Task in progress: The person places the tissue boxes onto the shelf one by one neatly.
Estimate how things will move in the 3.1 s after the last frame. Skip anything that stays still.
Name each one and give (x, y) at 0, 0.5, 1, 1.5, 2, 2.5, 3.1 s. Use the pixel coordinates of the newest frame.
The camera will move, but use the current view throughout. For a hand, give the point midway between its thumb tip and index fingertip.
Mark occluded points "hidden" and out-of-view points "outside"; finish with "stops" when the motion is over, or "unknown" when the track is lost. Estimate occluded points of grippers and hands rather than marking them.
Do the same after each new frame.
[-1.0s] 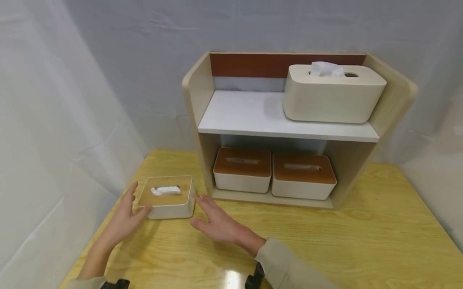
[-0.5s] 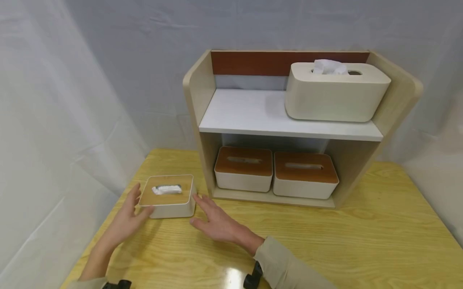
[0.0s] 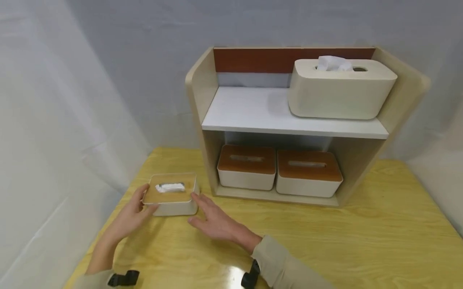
right hand: (186, 202) (184, 198) (182, 197) (181, 197) (181, 200) (184, 195) (192, 191)

